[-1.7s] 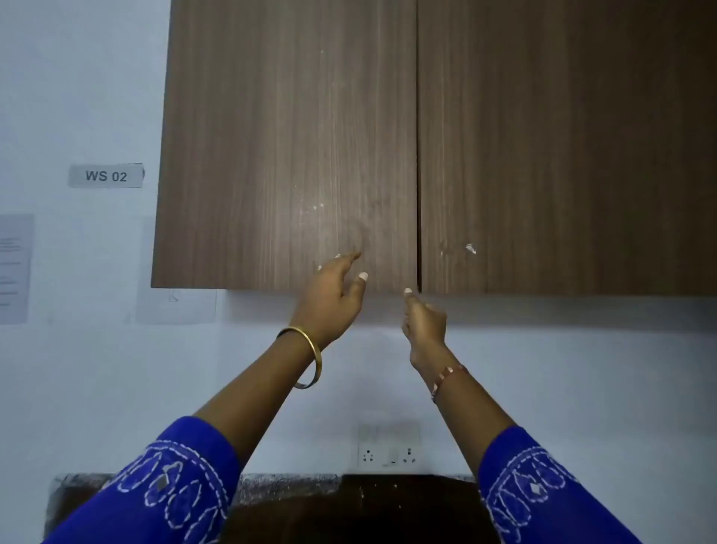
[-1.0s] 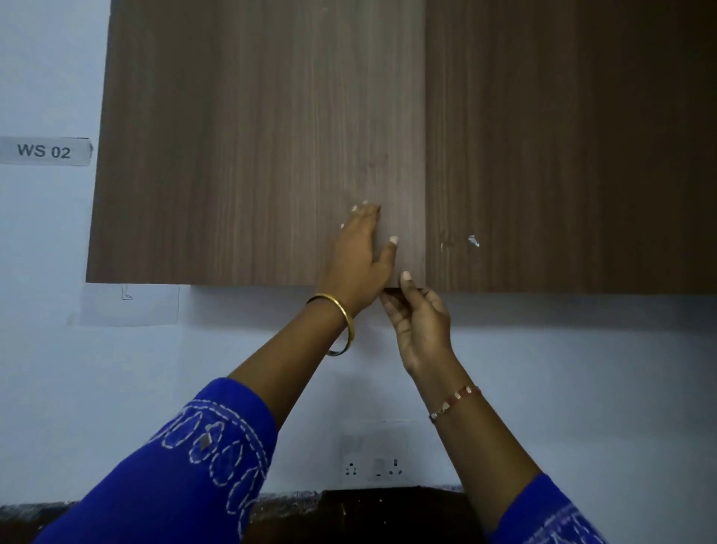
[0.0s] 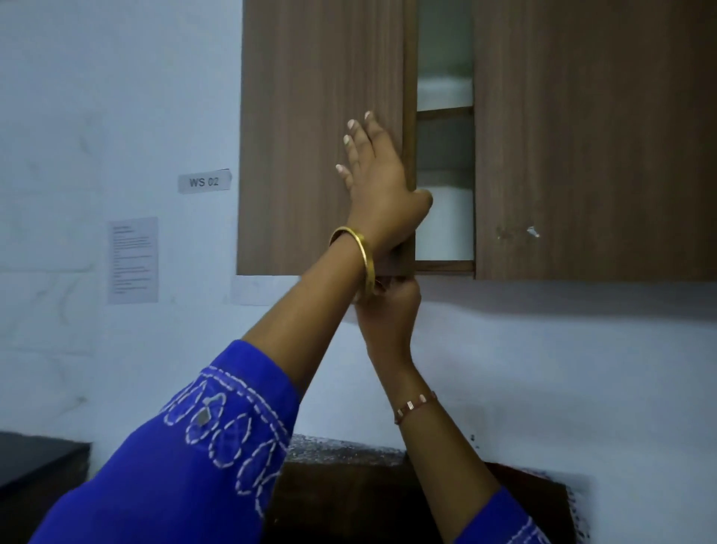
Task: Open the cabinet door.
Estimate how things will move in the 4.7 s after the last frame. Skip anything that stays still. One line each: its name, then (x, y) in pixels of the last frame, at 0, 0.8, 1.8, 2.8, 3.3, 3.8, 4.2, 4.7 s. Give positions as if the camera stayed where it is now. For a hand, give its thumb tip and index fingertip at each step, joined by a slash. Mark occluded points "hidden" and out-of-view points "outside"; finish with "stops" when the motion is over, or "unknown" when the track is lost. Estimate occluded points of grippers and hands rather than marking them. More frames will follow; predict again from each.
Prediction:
brown wooden cabinet door: (325, 123) (50, 70) outside (233, 141) stops
brown wooden cabinet door: (594, 137) (594, 137) (594, 137) (594, 137) (569, 127) (603, 114) outside outside
left hand: (413, 195)/(365, 115) outside outside (470, 215)/(467, 177) (473, 219)/(458, 199) (516, 157)/(514, 156) (665, 98)/(637, 71) outside
right hand: (351, 272)/(351, 267) outside/(56, 199) outside/(19, 227) (508, 294)/(540, 238) (489, 274)/(506, 219) (510, 292)/(541, 226) (591, 284)/(656, 197) outside

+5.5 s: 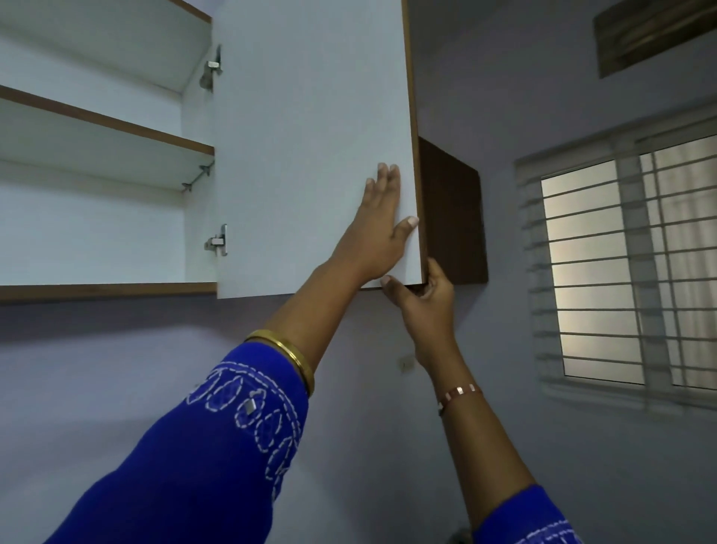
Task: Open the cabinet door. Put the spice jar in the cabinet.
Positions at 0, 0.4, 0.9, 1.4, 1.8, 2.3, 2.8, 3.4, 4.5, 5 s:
brown wooden cabinet door: (314, 135) (318, 179) (255, 250) (255, 250) hidden hidden hidden hidden hidden hidden
left hand: (414, 213)/(390, 162) (404, 216)/(383, 170) (111, 345)/(119, 293) outside unknown
right hand: (381, 277)/(395, 256) (380, 281)/(389, 274) (113, 390)/(148, 354) outside outside unknown

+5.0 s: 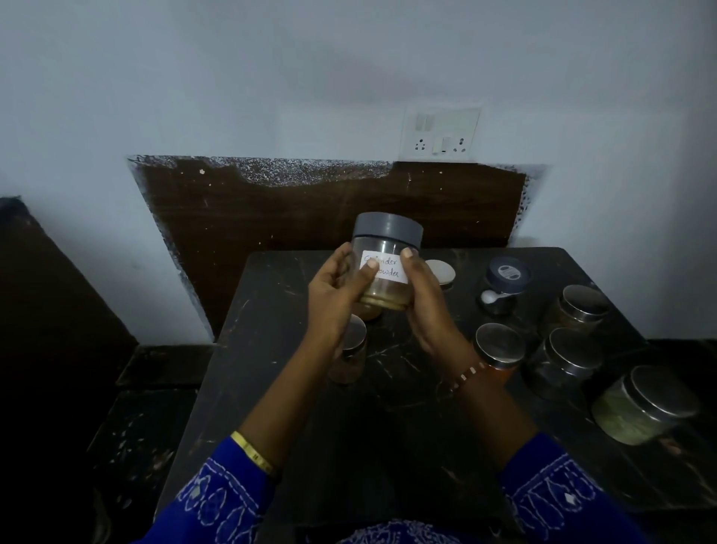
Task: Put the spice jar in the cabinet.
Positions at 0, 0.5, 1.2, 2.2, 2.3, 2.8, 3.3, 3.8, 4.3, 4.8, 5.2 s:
grey-lidded coriander powder jar: (384, 261) (386, 204) outside outside outside outside stops
steel-lidded cinnamon jar: (350, 350) (350, 350) (350, 350) (350, 350) (350, 350) (350, 350) (350, 350) (350, 350) (343, 346) (374, 307) (425, 264)
left hand: (369, 265)/(355, 245) (354, 204)/(355, 188) outside outside outside outside outside (302, 243)/(305, 224) (321, 333)/(329, 324) (342, 289)/(364, 299) (413, 265)/(406, 264)
right hand: (399, 252)/(386, 250) (399, 193)/(388, 190) outside outside outside outside outside (349, 279)/(350, 257) (327, 360)/(350, 311) (385, 293)/(393, 281) (459, 248)/(451, 250)

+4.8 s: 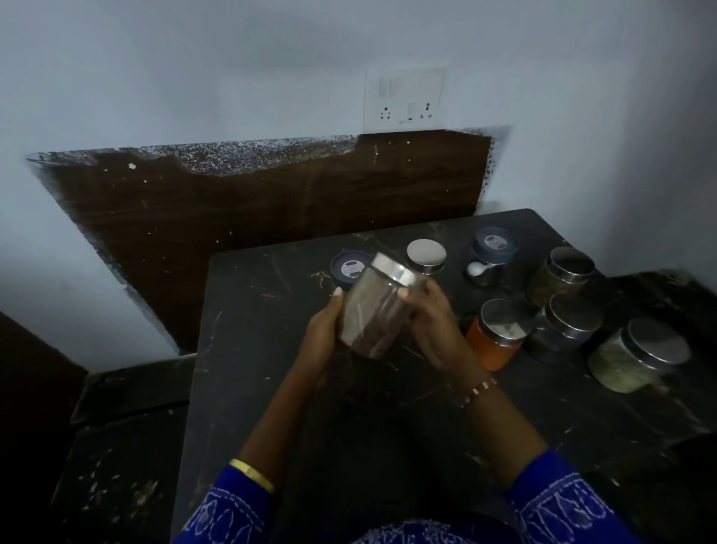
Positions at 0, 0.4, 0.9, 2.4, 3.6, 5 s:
steel-lidded cinnamon jar: (378, 305) (442, 248) (489, 206) outside outside hidden
steel-lidded red chilli powder jar: (497, 334) (497, 334) (497, 334) hidden hidden (513, 327)
left hand: (343, 293)/(370, 299) (427, 257)/(412, 255) (448, 225)/(435, 207) outside outside (481, 299)/(484, 287)
right hand: (395, 290)/(396, 273) (469, 230)/(459, 233) (497, 203)/(460, 203) outside outside (502, 328)/(527, 296)

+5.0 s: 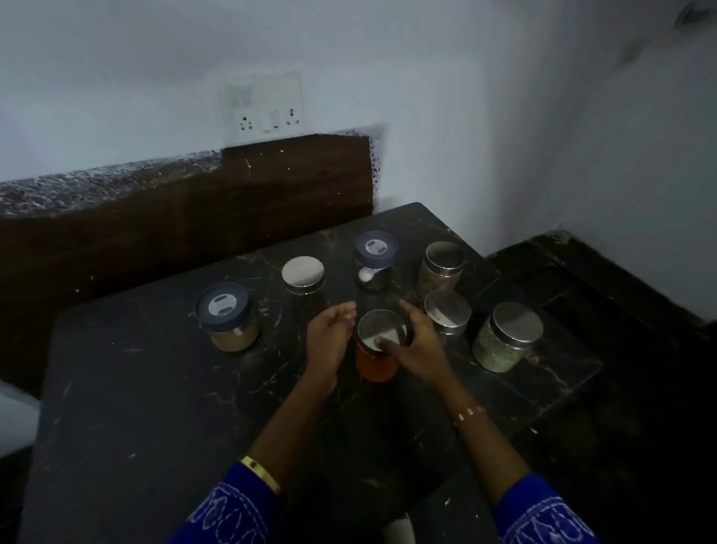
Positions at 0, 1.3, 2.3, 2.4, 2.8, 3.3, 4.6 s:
steel-lidded red chilli powder jar: (379, 345) (361, 246) (300, 223) (293, 216) outside hidden outside
left hand: (349, 319)/(354, 305) (329, 267)/(329, 248) (305, 248)/(268, 209) (291, 242)/(260, 203) (202, 44)/outside unknown
right hand: (376, 343)/(400, 303) (396, 212)/(388, 210) (329, 226)/(318, 204) (323, 219)/(313, 197) (247, 28)/(246, 0) unknown

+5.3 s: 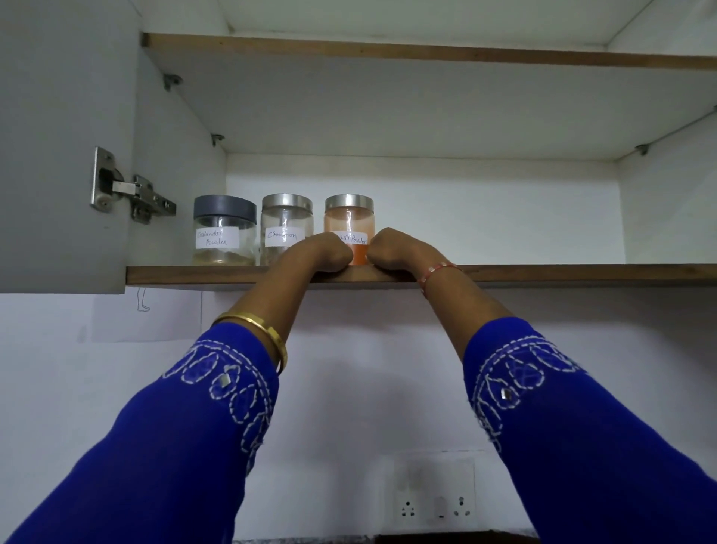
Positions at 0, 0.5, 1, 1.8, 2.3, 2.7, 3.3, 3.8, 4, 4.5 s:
left hand: (339, 253)/(339, 258) (330, 281)/(342, 250) outside unknown
right hand: (369, 252)/(370, 263) (400, 295)/(398, 266) outside unknown

